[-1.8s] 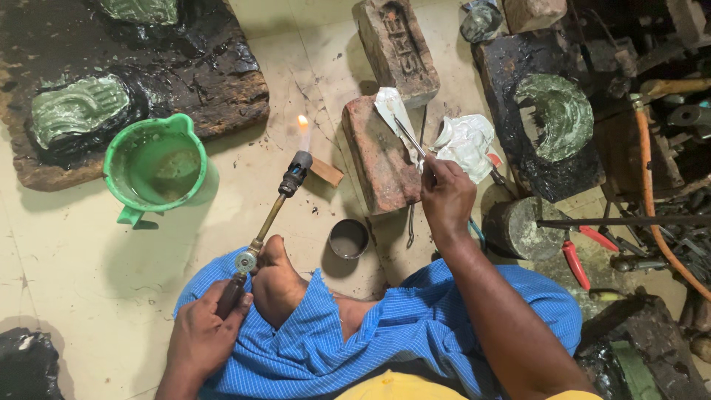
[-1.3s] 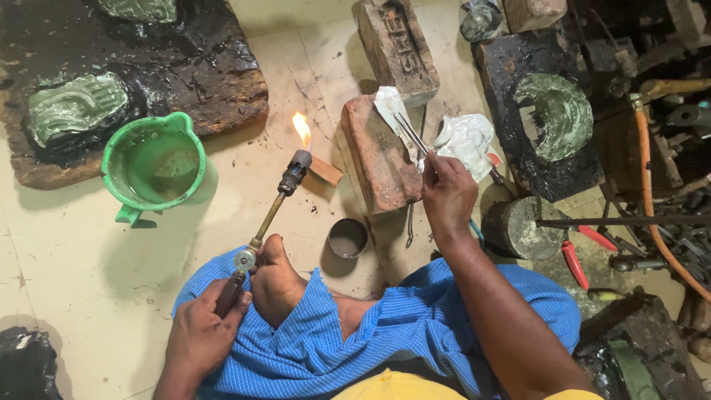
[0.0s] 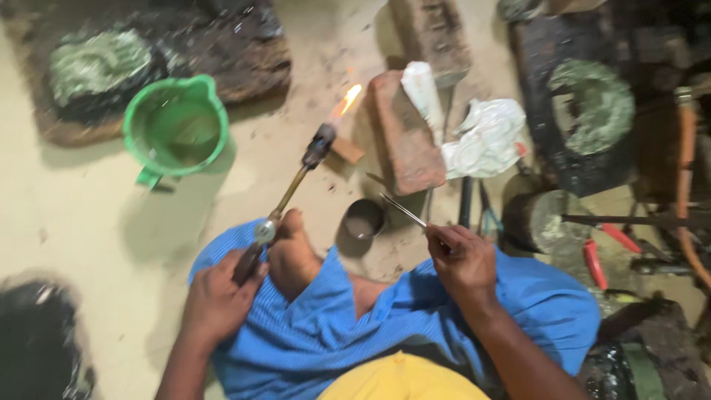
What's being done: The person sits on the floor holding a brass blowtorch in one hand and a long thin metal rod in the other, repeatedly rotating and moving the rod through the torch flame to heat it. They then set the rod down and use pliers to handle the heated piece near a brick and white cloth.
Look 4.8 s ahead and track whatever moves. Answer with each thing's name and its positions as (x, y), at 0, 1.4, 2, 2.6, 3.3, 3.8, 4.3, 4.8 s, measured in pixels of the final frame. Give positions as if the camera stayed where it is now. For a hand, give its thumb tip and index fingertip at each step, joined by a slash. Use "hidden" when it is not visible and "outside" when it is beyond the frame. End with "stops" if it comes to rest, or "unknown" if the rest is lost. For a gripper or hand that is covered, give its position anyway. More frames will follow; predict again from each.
brass blowtorch: (280, 208) (279, 209) (278, 209) (276, 211) (276, 209) (276, 209) (279, 206) (361, 190)
metal tweezers: (408, 214) (435, 100) (437, 99) (440, 111) (442, 122) (442, 114) (450, 213) (427, 231)
left hand: (264, 267)/(254, 260) (263, 268)/(252, 262) (263, 267)/(252, 260) (264, 269)/(254, 259) (264, 268)/(252, 258) (262, 269)/(252, 260) (265, 268)/(253, 260) (339, 256)/(321, 237)
right hand: (429, 235)/(430, 229) (449, 120)/(451, 116) (453, 122)/(452, 120) (454, 140)/(455, 131) (456, 151)/(456, 142) (453, 137)/(456, 129) (460, 235)/(466, 225) (447, 246)/(441, 240)

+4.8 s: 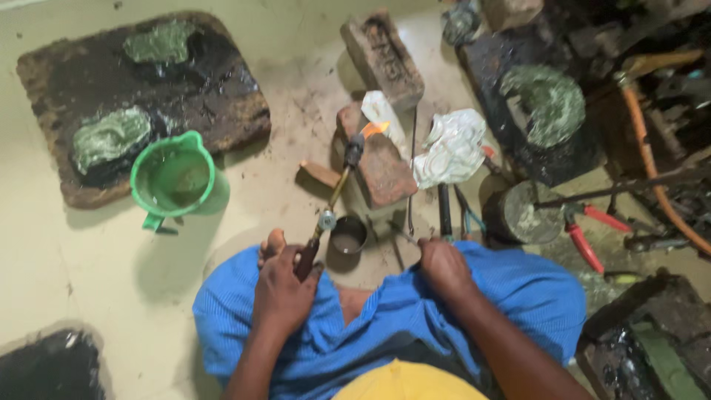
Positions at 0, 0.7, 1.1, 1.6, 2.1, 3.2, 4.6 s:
metal tweezers: (408, 237) (367, 228) (366, 229) (354, 229) (355, 242) (363, 228) (352, 233)
right hand: (427, 247)/(422, 243) (378, 231)/(377, 233) (381, 234)/(375, 234) (367, 234)/(359, 231) (372, 239)/(368, 243) (370, 232)/(369, 235) (363, 237)/(360, 234)

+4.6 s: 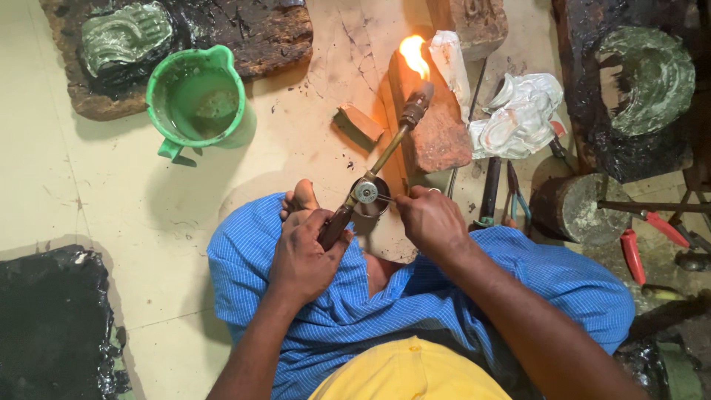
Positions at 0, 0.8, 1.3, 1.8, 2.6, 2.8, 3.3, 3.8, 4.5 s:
brass blowtorch: (378, 168) (374, 168) (374, 166) (360, 161) (362, 160) (363, 160) (397, 138) (410, 141) (408, 142)
metal tweezers: (390, 200) (384, 212) (400, 208) (494, 86) (473, 64) (493, 62) (452, 225) hidden hidden
left hand: (351, 234)/(334, 220) (350, 235)/(333, 220) (350, 234)/(333, 220) (346, 231)/(330, 218) (347, 228)/(328, 217) (347, 228)/(333, 212) (375, 202)/(359, 185) (364, 214)/(360, 198) (360, 219)/(351, 204)
right hand: (403, 206)/(399, 203) (401, 223)/(399, 218) (418, 222)/(416, 211) (515, 106)/(518, 102) (493, 83)/(494, 76) (513, 87)/(517, 78) (475, 253)/(469, 234) (377, 152)/(398, 154) (385, 158)/(385, 139)

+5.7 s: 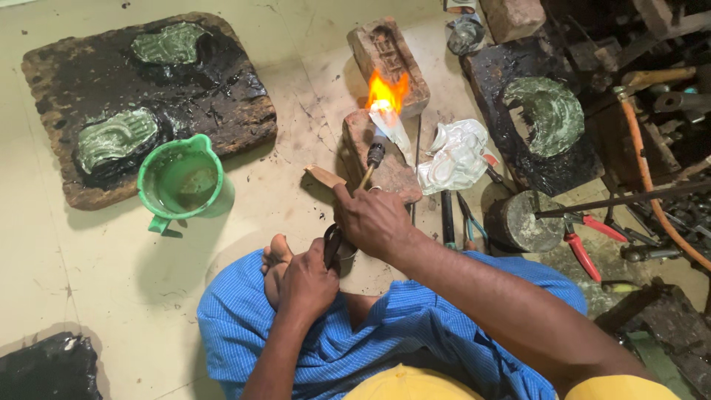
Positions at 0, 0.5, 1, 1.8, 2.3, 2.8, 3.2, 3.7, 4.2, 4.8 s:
long thin metal rod: (417, 172) (417, 172) (417, 172) (417, 172) (426, 172) (454, 168) (477, 147) (519, 150) (473, 152) (446, 152)
right hand: (335, 209)/(344, 195) (339, 213)/(345, 198) (344, 210)/(348, 198) (447, 190)/(449, 187) (418, 215)/(427, 196) (461, 200)/(455, 196) (519, 217)/(518, 194) (545, 201)/(547, 197) (529, 197)/(530, 187) (507, 187)/(501, 177)

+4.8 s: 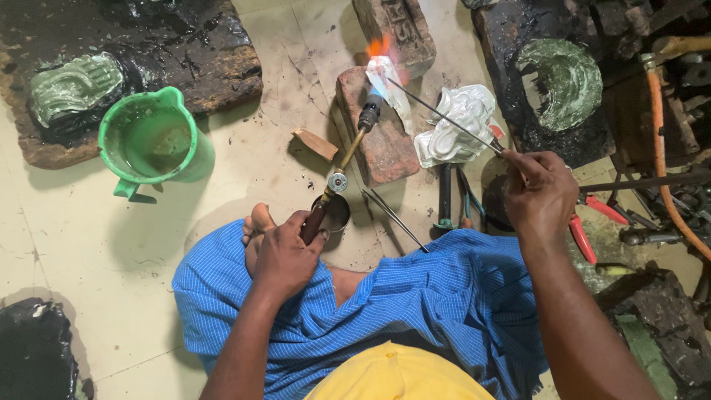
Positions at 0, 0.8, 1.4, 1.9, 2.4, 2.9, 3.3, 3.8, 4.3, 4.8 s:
long thin metal rod: (450, 120) (449, 124) (447, 123) (448, 125) (451, 122) (454, 119) (486, 113) (505, 125) (497, 129) (500, 129)
right hand: (514, 164)/(508, 152) (511, 168)/(507, 154) (508, 166)/(504, 154) (508, 170)/(505, 157) (512, 168)/(509, 154) (516, 164)/(513, 151) (531, 171)/(537, 165) (538, 191)/(540, 178) (534, 188)/(537, 185) (538, 191)/(540, 187)

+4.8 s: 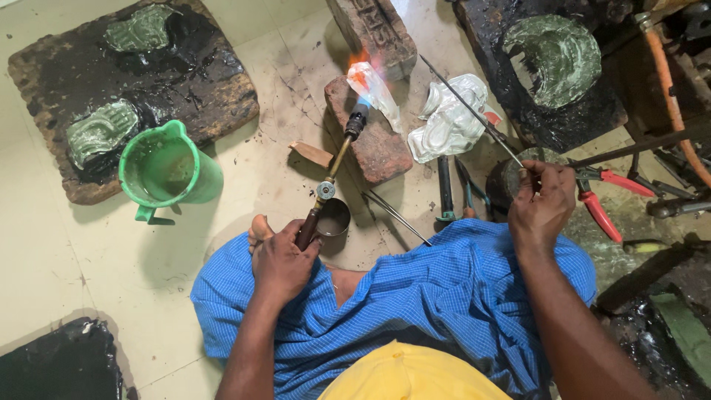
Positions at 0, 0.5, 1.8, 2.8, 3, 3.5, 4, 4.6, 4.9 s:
brass blowtorch: (332, 174) (333, 172) (333, 173) (329, 171) (328, 170) (329, 170) (329, 170) (309, 169) (310, 171)
long thin metal rod: (474, 114) (442, 121) (426, 122) (418, 95) (417, 96) (421, 99) (415, 101) (426, 106) (428, 125)
right hand: (527, 171)/(528, 167) (508, 168)/(502, 154) (491, 163)/(481, 150) (482, 120)/(473, 113) (485, 123)/(473, 112) (492, 125)/(481, 120) (484, 126)/(475, 119) (501, 143)/(489, 127) (491, 163)/(482, 150)

